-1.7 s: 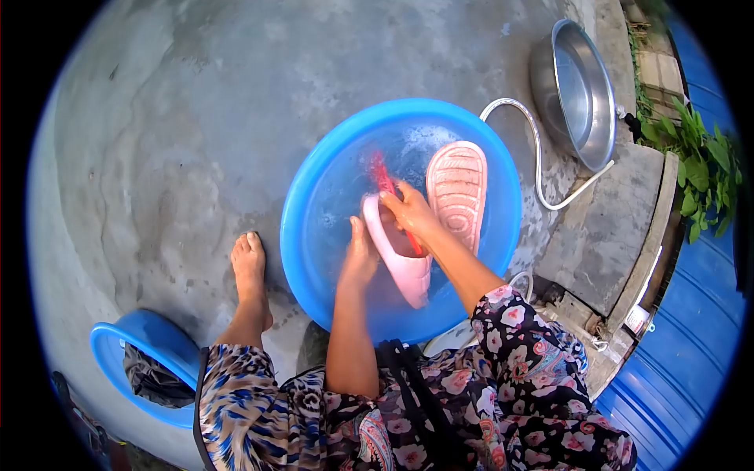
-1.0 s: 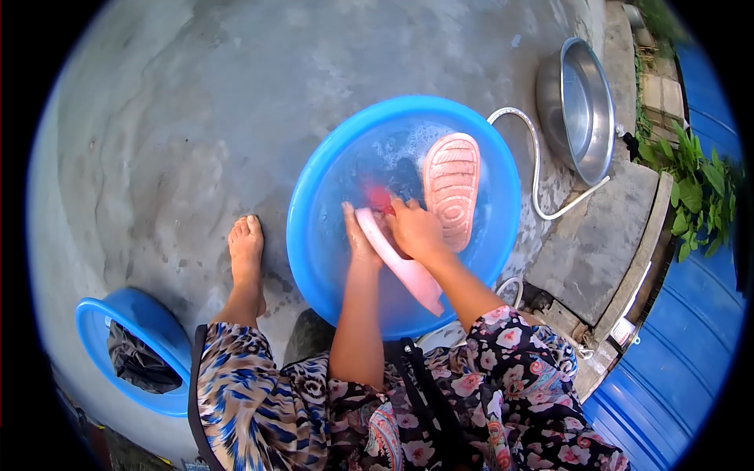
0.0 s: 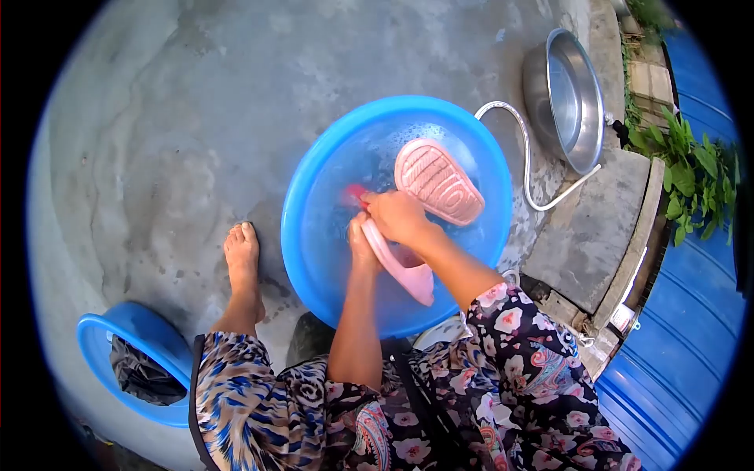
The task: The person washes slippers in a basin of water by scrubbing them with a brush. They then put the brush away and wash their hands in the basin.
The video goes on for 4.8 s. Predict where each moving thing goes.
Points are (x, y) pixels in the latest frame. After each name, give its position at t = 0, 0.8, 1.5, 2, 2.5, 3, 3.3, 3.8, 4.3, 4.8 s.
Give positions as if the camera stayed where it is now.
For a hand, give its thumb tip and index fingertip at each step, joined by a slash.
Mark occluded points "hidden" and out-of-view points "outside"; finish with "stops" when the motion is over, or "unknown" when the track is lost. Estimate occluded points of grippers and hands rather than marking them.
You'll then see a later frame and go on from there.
pink slipper: (398, 265) (388, 245) (368, 219) (379, 206) (387, 202) (392, 197) (390, 198) (398, 200) (396, 201) (415, 241)
red scrub brush: (366, 200) (389, 196) (416, 253) (435, 244) (437, 243) (438, 246) (412, 272) (425, 258) (431, 266) (445, 229)
left hand: (354, 211)/(373, 212) (337, 205)/(357, 215) (352, 219)/(381, 207) (374, 232)/(398, 212) (380, 220)/(404, 212) (372, 211)/(401, 206) (366, 211)/(387, 203) (374, 208)/(403, 204) (376, 215)/(401, 209) (425, 247)/(417, 226)
right hand: (374, 213)/(370, 204) (395, 218)/(393, 193) (399, 258)/(401, 256) (437, 252)/(440, 245) (427, 255)/(428, 240) (436, 259)/(433, 244) (419, 275)/(410, 263) (426, 273)/(422, 258) (434, 280)/(431, 265) (426, 229)/(449, 209)

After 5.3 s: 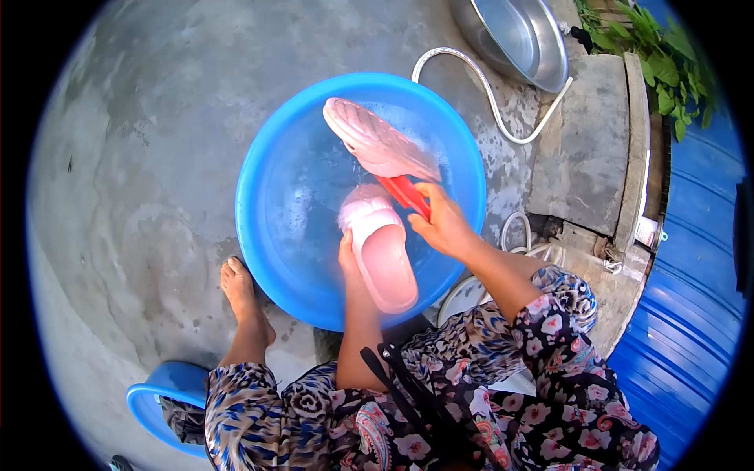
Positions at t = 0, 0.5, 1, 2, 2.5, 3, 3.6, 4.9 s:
pink slipper: (378, 247) (354, 226) (350, 224) (347, 226) (352, 229) (344, 225) (343, 217) (332, 198)
red scrub brush: (412, 199) (337, 189) (380, 260) (373, 240) (374, 263) (375, 267) (379, 254) (386, 229)
left hand: (338, 226)/(361, 207) (337, 222)/(357, 204) (318, 227)/(340, 201) (307, 218)/(332, 192) (305, 227)/(335, 200) (295, 221)/(327, 195) (295, 215)/(323, 189) (317, 222)/(346, 203)
right hand: (412, 216)/(418, 179) (365, 224)/(365, 212) (386, 284)/(382, 257) (376, 251)/(371, 229) (392, 291)/(383, 265) (399, 298)/(385, 275) (407, 290)/(395, 264) (413, 249)/(398, 233)

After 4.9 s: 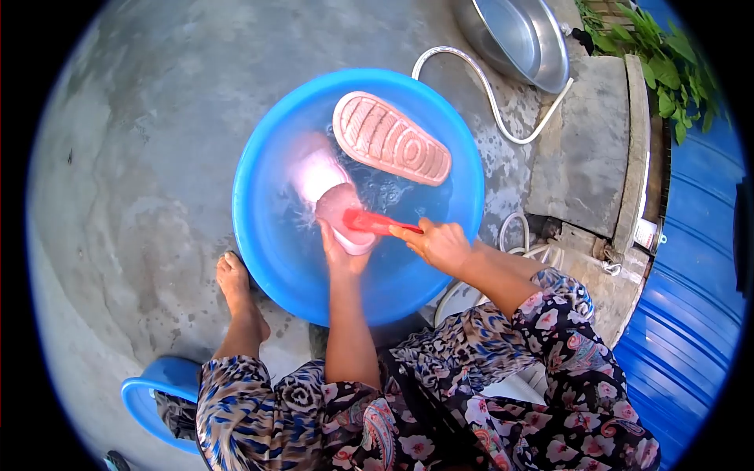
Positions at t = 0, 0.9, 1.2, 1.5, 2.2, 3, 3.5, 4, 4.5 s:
pink slipper: (331, 193) (342, 197) (348, 204) (356, 211) (341, 204) (330, 189) (336, 196) (367, 212) (260, 290)
red scrub brush: (384, 225) (376, 270) (388, 265) (368, 234) (388, 224) (401, 238) (425, 248) (467, 228) (480, 263)
left hand: (315, 217)/(345, 199) (310, 227)/(351, 204) (318, 227)/(357, 208) (329, 234)/(360, 211) (312, 213)/(350, 201) (315, 208)/(328, 197) (351, 247)/(312, 215) (353, 245)/(323, 220) (279, 321)/(267, 288)
right hand: (410, 245)/(396, 229) (390, 298)/(381, 274) (409, 287)/(397, 269) (375, 257)/(365, 234) (401, 247)/(392, 232) (412, 262)/(406, 244) (434, 272)/(434, 246) (474, 257)/(477, 226) (485, 287)/(484, 249)

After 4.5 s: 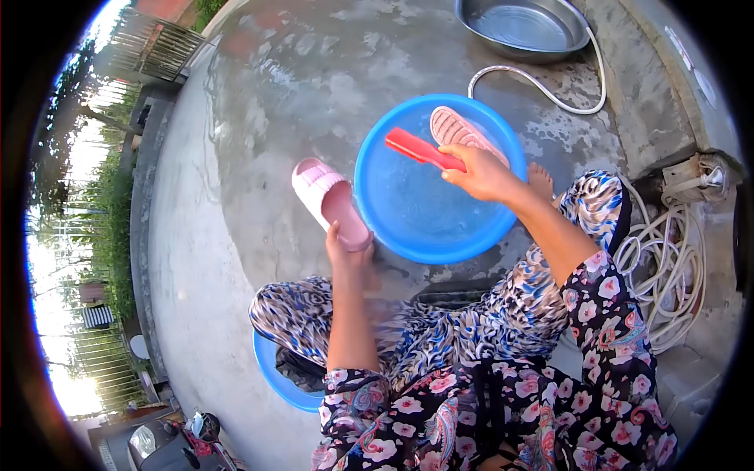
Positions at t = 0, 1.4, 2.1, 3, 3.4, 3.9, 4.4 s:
pink slipper: (330, 204) hidden (343, 213) stops
pink slipper: (465, 137) (465, 137) (464, 161) (421, 198) (429, 197) (425, 199) (420, 203)
red scrub brush: (426, 154) (448, 128) (468, 152) (436, 159) (426, 145) (431, 152) (412, 178)
left hand: (336, 221)/(343, 216) (357, 178)/(347, 173) (424, 199)/(423, 199) (424, 215)/(426, 205) (407, 220)/(396, 212) (385, 175)/(408, 162) (401, 179)/(412, 171)
right hand: (445, 175)/(442, 151) (456, 153)/(465, 146) (471, 174)/(483, 161) (437, 181)/(447, 169) (413, 165)/(429, 157) (417, 169)/(433, 163) (419, 189)/(415, 178)

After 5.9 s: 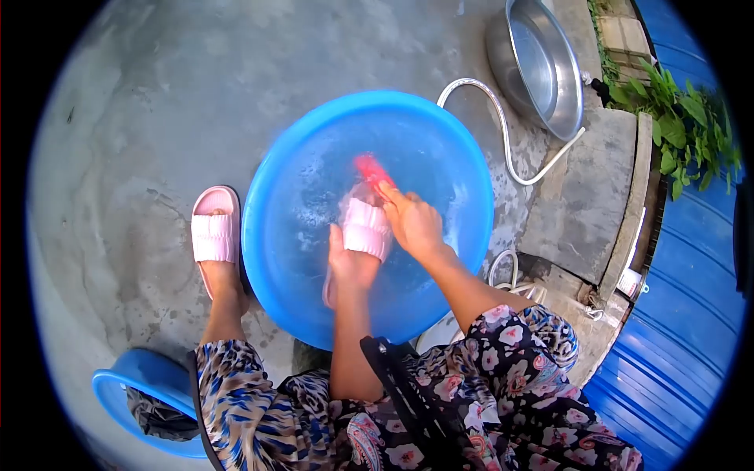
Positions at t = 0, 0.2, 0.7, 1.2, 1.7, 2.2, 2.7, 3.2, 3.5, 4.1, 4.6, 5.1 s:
pink slipper: (359, 240) (361, 236) (361, 231) (352, 231) (346, 225) (350, 231) (365, 233) (380, 235) (371, 239) (368, 241) (364, 248) (349, 235)
red scrub brush: (381, 181) (415, 197) (379, 207) (369, 227) (380, 263) (388, 279) (384, 252) (350, 238) (392, 267) (431, 236) (389, 245) (404, 260)
left hand: (330, 222)/(362, 200) (321, 226)/(358, 200) (349, 218)/(367, 200) (326, 222)/(350, 201) (312, 223)/(336, 199) (315, 228)/(333, 202) (323, 233)/(354, 208) (318, 239)/(348, 219) (314, 238)/(363, 212) (305, 233)/(366, 205) (395, 249)/(395, 242) (373, 237)/(366, 216)
right hand: (388, 208)/(386, 185) (416, 208)/(419, 187) (387, 237)/(385, 214) (375, 263)/(374, 237) (387, 289)/(387, 265) (397, 306)/(397, 283) (391, 284)/(390, 259) (368, 265)/(357, 241) (409, 294)/(400, 275) (442, 262)/(440, 240) (410, 264)/(403, 235) (417, 274)/(410, 251)

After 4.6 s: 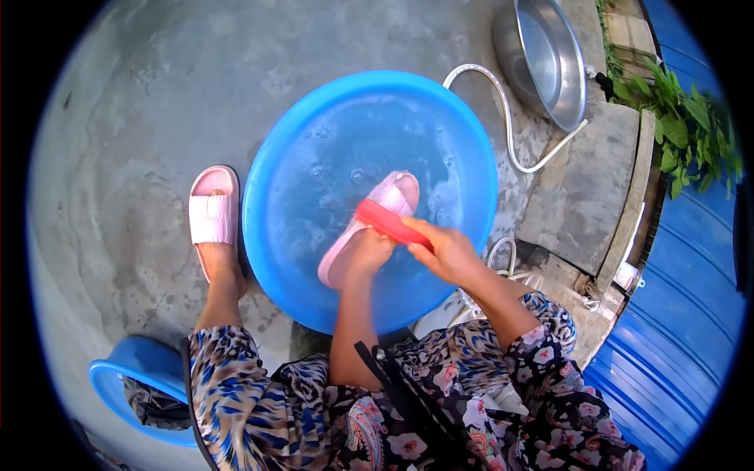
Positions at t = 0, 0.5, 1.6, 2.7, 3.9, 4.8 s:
pink slipper: (366, 230) (351, 216) (357, 219) (360, 225) (352, 219) (361, 220)
red scrub brush: (395, 226) (408, 242) (382, 231) (371, 221) (417, 185) (389, 159)
left hand: (399, 231)/(398, 223) (376, 218)/(369, 196) (390, 234)/(385, 219) (400, 235)/(388, 217) (363, 196)/(357, 187) (375, 200)/(371, 192)
right hand: (416, 245)/(409, 216) (421, 256)/(414, 232) (397, 248)/(399, 219) (392, 244)/(388, 217) (425, 201)/(424, 177) (403, 175)/(403, 155)

